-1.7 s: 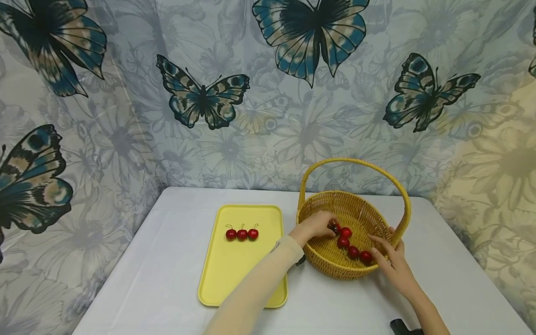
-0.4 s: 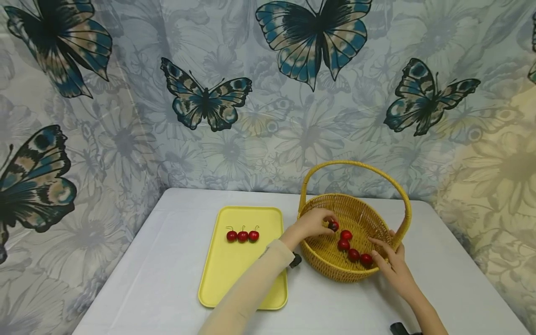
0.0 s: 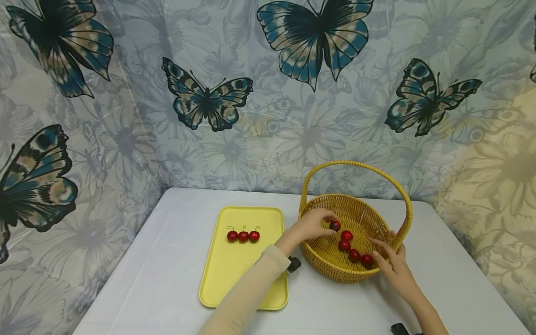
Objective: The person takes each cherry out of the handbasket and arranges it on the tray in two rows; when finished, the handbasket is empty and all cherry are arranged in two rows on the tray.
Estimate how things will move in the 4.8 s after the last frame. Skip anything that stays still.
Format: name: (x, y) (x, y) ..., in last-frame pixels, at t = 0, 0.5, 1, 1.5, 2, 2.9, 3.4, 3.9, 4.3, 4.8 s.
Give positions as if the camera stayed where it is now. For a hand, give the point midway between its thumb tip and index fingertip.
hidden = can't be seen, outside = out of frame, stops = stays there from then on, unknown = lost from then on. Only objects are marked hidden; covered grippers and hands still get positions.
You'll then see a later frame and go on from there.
dark red cherry: (335, 225) (333, 226) (322, 228) (299, 229) (282, 231) (267, 234) stops
left hand: (346, 229) (344, 228) (331, 230) (310, 231) (293, 233) (277, 235) stops

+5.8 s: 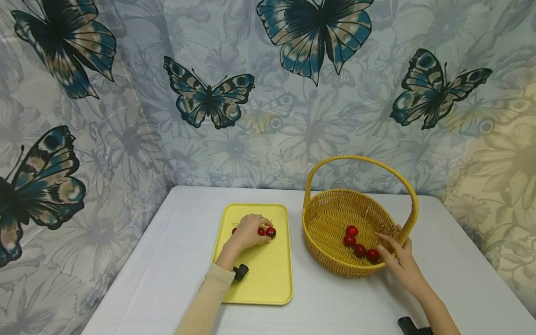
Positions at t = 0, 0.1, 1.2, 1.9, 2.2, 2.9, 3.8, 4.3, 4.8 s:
left hand: (279, 234) (280, 233) (280, 234) (291, 227) (306, 228) (348, 241) (360, 243) stops

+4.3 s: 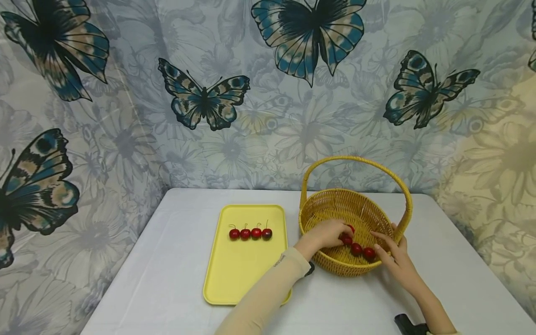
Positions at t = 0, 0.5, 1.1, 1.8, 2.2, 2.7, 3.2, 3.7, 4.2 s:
red cherry: (347, 240) (346, 241) (345, 239) (343, 236) (339, 236) (330, 239) (313, 241) (298, 243) (280, 248)
left hand: (356, 243) (356, 243) (356, 242) (355, 240) (352, 239) (343, 243) (325, 244) (309, 247) (292, 251)

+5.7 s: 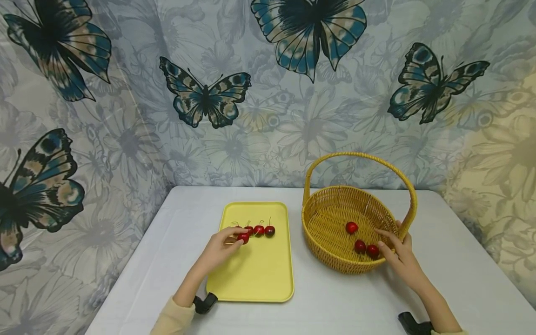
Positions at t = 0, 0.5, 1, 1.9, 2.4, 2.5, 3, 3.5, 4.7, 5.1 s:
red cherry: (243, 238) (236, 243) (231, 248) (234, 253) stops
left hand: (252, 238) (246, 244) (241, 251) (243, 256) (241, 252) stops

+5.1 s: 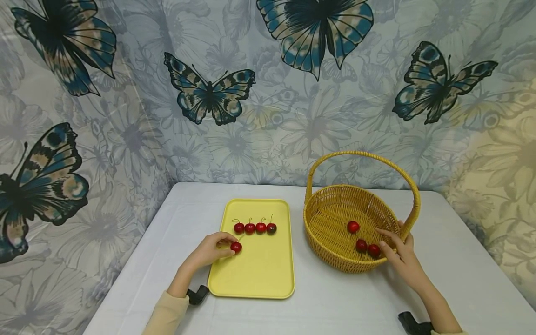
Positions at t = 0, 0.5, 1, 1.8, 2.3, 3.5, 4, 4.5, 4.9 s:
left hand: (243, 248) (244, 248) (244, 247) (243, 242) (267, 245) (340, 236) (357, 224) (369, 217) (373, 221)

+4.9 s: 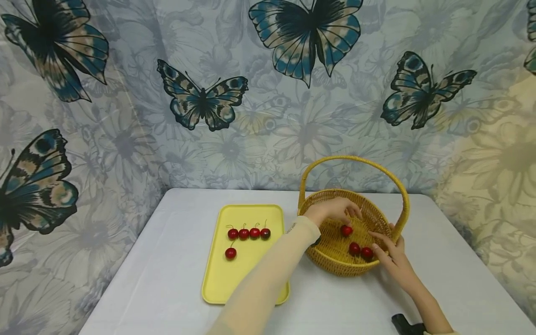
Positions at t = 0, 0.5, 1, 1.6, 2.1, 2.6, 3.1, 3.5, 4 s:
bright red cherry: (346, 230) (346, 230) (346, 231) (349, 225) (348, 219) (348, 218) (338, 219) (325, 222) (305, 228)
yellow wicker handbasket: (347, 230) (347, 230) (347, 230) (347, 230) (347, 230) (347, 230) (347, 230) (342, 224) (337, 221)
left hand: (365, 223) (358, 226) (356, 233) (360, 227) (361, 223) (360, 222) (350, 221) (338, 224) (318, 230)
right hand: (380, 241) (380, 242) (380, 241) (380, 240) (379, 240) (379, 240) (379, 235) (378, 226) (372, 223)

